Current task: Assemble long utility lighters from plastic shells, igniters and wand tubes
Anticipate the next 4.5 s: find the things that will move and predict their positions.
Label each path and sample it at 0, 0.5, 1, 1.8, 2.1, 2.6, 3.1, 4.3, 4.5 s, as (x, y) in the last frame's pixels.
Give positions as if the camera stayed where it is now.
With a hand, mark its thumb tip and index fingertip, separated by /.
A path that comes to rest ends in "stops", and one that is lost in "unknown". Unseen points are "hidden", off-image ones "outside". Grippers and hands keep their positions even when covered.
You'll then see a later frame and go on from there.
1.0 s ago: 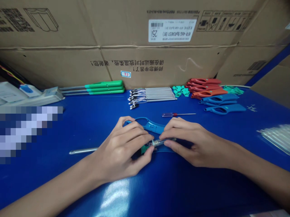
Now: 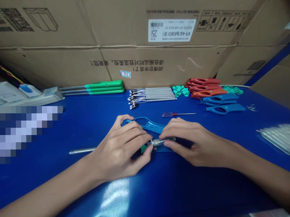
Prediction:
left hand: (152, 144)/(156, 141) (152, 144)/(156, 143) (152, 143)/(156, 142) (152, 145)/(155, 142) (153, 145)/(157, 142) (152, 146)/(157, 143) (152, 146)/(159, 141) (153, 152)/(155, 148) (153, 151)/(155, 149)

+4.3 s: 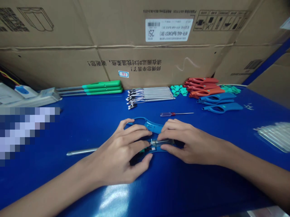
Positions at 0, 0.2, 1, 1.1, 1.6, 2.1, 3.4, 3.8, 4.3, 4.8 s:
left hand: (152, 152)/(153, 149) (151, 151)/(154, 149) (152, 151)/(152, 148) (152, 151)/(152, 148) (153, 151)/(151, 147) (150, 144)/(152, 146) (153, 151)/(152, 149) stops
right hand: (163, 146)/(158, 145) (162, 146)/(158, 144) (162, 145)/(157, 144) (163, 145)/(158, 145) (164, 144)/(158, 143) (163, 143)/(157, 142) (162, 145)/(156, 143) (164, 144)/(159, 145) (170, 138)/(162, 140) (167, 138)/(171, 139)

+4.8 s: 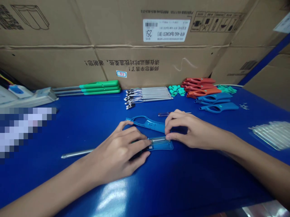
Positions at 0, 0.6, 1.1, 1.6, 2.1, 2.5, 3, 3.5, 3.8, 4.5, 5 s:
left hand: (149, 150)/(153, 146) (149, 150)/(154, 145) (147, 150)/(155, 144) (147, 152)/(157, 141) (147, 150)/(157, 142) (147, 151)/(158, 142) (148, 150)/(155, 144) (146, 149)/(154, 136) (147, 149)/(154, 137) (136, 156)/(134, 146) (135, 156)/(139, 144)
right hand: (164, 137)/(169, 138) (163, 137)/(169, 139) (165, 137)/(169, 141) (164, 137)/(169, 140) (165, 137)/(171, 139) (165, 138)/(171, 140) (166, 136)/(169, 138) (165, 135)/(169, 140) (164, 135)/(169, 140) (168, 126)/(165, 124) (165, 135)/(164, 132)

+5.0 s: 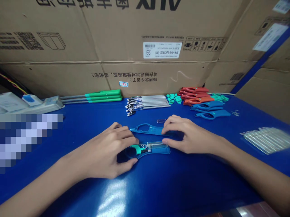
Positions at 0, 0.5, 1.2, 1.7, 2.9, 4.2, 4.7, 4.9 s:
left hand: (136, 159)/(139, 149) (141, 144)/(142, 149) (142, 145)/(143, 149) (141, 143)/(145, 149) (137, 145)/(140, 148) stops
right hand: (163, 140)/(162, 137) (161, 147)/(158, 146) (163, 145)/(161, 147) (163, 144)/(159, 145) (159, 144)/(155, 144) (159, 146)/(154, 145) (159, 147)/(155, 147) (158, 147)/(156, 147)

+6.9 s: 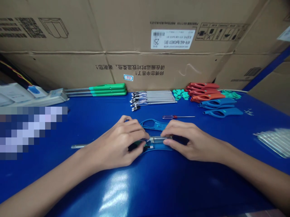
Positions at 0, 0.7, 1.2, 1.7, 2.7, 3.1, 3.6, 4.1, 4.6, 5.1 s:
left hand: (146, 142)/(150, 142) (149, 142)/(151, 143) (148, 144)/(151, 147) (148, 144)/(151, 147) (151, 154)/(149, 151) (149, 145)/(148, 145) (150, 143)/(150, 145) (151, 144)/(152, 145) (152, 149)/(151, 149) (150, 145)/(150, 145)
right hand: (165, 142)/(161, 141) (165, 143)/(162, 142) (165, 146)/(161, 145) (166, 149)/(159, 147) (166, 147)/(159, 147) (166, 142)/(160, 145) (167, 140)/(160, 145) (166, 142)/(160, 143) (166, 145)/(159, 143) (168, 140)/(161, 143)

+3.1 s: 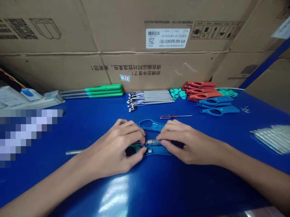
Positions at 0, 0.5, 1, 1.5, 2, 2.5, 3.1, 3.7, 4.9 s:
left hand: (146, 146)/(145, 146) (146, 144)/(146, 146) (147, 145)/(149, 146) (148, 150)/(148, 150) (146, 146)/(146, 147) (148, 147)/(152, 148) (146, 147)/(151, 150) (146, 146)/(150, 150) (142, 157)/(145, 144)
right hand: (163, 142)/(157, 146) (164, 141)/(157, 146) (163, 142)/(157, 144) (163, 145)/(156, 144) (164, 141)/(158, 144) (164, 143)/(158, 144) (164, 149)/(159, 149) (164, 148)/(160, 151) (164, 148)/(159, 147)

